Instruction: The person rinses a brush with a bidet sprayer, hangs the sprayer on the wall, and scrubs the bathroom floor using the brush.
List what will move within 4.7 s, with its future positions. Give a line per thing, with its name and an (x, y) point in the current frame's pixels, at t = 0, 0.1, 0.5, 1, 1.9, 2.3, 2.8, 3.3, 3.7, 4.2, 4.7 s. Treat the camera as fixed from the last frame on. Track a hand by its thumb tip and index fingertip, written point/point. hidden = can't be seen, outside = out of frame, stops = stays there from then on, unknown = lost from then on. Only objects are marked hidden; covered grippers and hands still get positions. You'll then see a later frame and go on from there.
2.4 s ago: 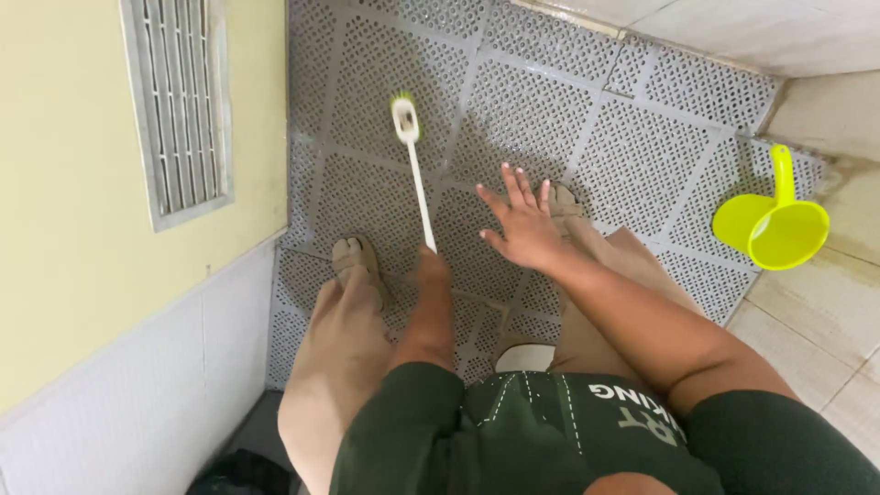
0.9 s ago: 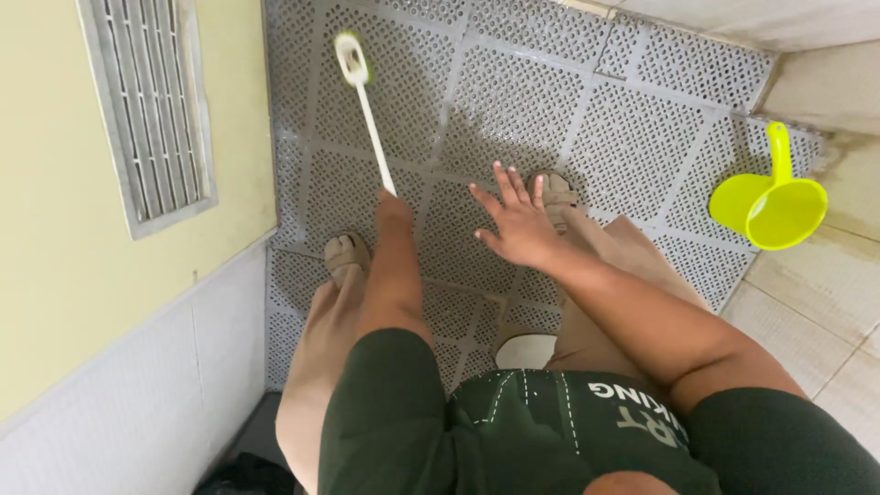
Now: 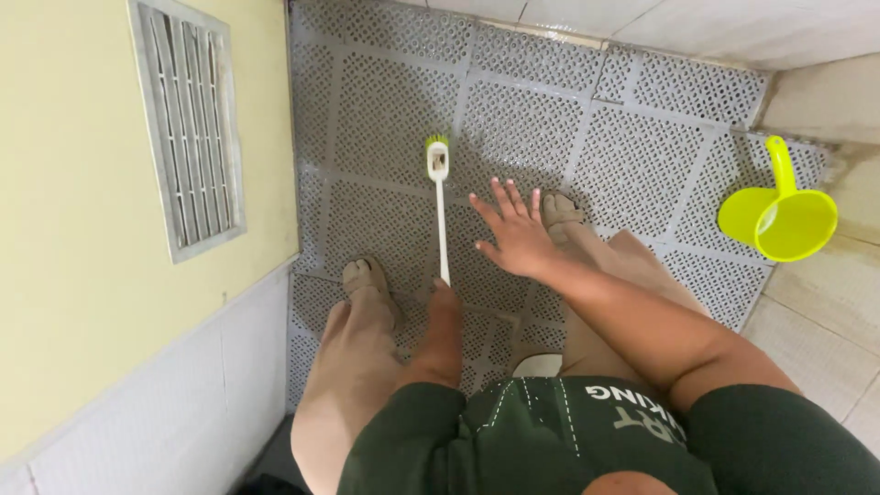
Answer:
white long-handled brush with green bristles: (441, 220) (433, 196) (438, 174) (436, 125) (416, 176) (415, 189) (391, 185) (365, 158) (380, 165) (419, 198) (448, 151)
left hand: (441, 242)/(438, 233) (436, 243)/(434, 244) (443, 233)/(437, 232) (440, 209)/(435, 210) (419, 242)/(410, 239) (430, 247)/(425, 250) (428, 250)/(421, 249) (411, 234)/(404, 233) (414, 230)/(407, 236) (436, 247)/(432, 248) (475, 187)/(475, 196)

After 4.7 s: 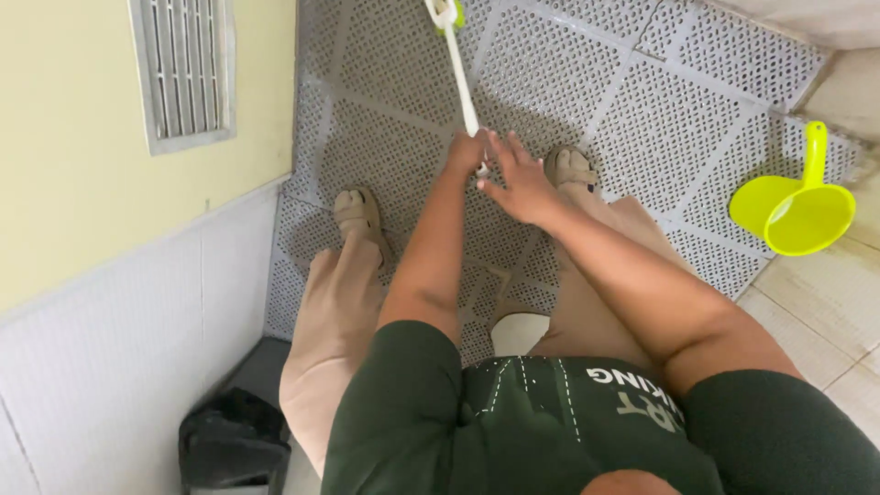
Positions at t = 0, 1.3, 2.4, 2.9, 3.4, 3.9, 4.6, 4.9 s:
white long-handled brush with green bristles: (459, 77) (488, 164) (457, 95) (428, 108) (435, 117) (469, 144) (508, 72) (444, 166)
left hand: (483, 125)/(481, 135) (376, 166)/(364, 147) (373, 161)/(355, 131) (374, 162)/(356, 130) (380, 163)/(363, 130) (381, 169)/(368, 137) (387, 178)/(376, 146) (390, 179)/(381, 148)
right hand: (483, 184)/(496, 135) (514, 198)/(515, 190) (482, 140)/(496, 139) (464, 151)/(483, 138) (469, 185)/(473, 169) (495, 193)/(517, 179) (502, 129)/(522, 128) (493, 182)/(509, 179)

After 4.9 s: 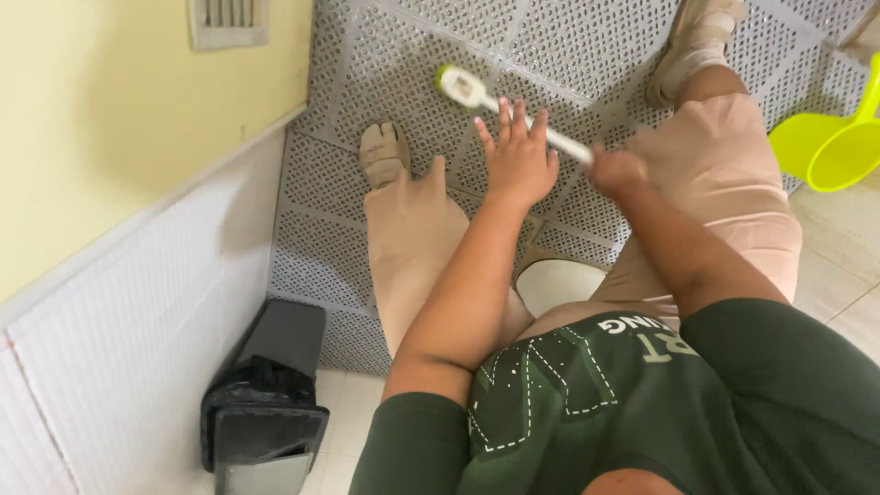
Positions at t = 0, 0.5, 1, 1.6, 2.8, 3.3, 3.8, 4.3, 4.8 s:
white long-handled brush with green bristles: (531, 127) (548, 57) (628, 17) (687, 43) (586, 43) (575, 46) (564, 55) (559, 70) (578, 68)
right hand: (590, 155)/(603, 153) (605, 104)/(623, 96) (651, 70)/(664, 74) (649, 75)/(659, 81) (607, 110)/(624, 109) (594, 118)/(609, 119) (591, 132)/(606, 132) (572, 148)/(586, 150) (575, 151)/(589, 151)

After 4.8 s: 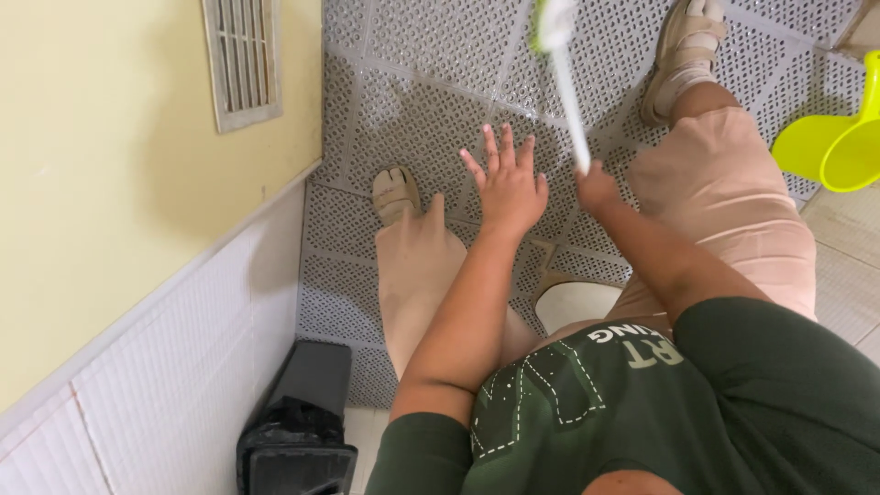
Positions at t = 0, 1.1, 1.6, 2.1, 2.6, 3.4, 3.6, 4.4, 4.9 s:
white long-handled brush with green bristles: (568, 94) (533, 128) (527, 140) (517, 145) (532, 115) (511, 138) (496, 145) (489, 180) (471, 167)
left hand: (540, 178)/(527, 139) (540, 178)/(526, 140) (539, 181)/(526, 142) (538, 181)/(526, 144) (540, 180)/(526, 141) (539, 166)/(516, 140) (512, 177)/(495, 159) (472, 213)/(454, 210) (451, 199)/(436, 201)
right hand: (579, 171)/(595, 169) (579, 187)/(592, 183) (577, 191)/(591, 186) (568, 195)/(579, 191) (571, 177)/(585, 171) (510, 204)/(508, 196) (533, 183)/(527, 161) (606, 168)/(630, 113) (596, 166)/(616, 111)

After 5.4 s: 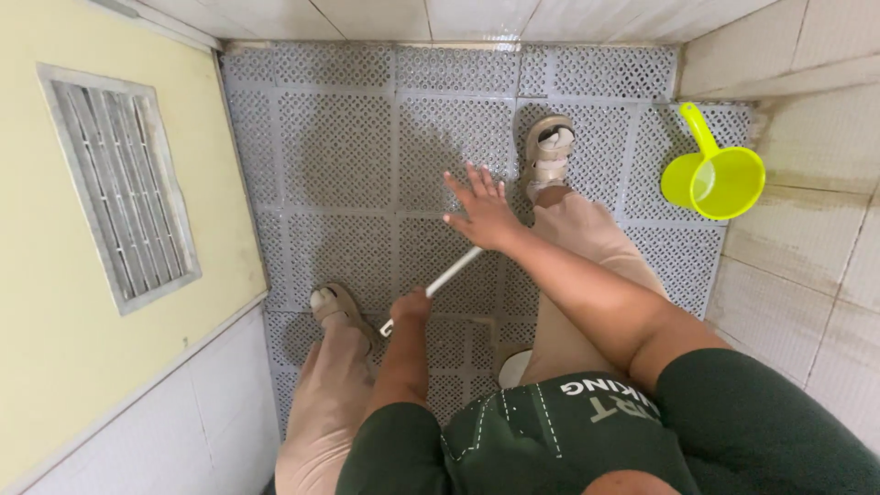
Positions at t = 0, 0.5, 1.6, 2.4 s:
white long-handled brush with green bristles: (455, 268) (452, 258) (435, 233) (457, 247)
left hand: (425, 292)/(413, 290) (431, 281)/(421, 283) (425, 267)/(414, 271) (442, 278)/(431, 282)

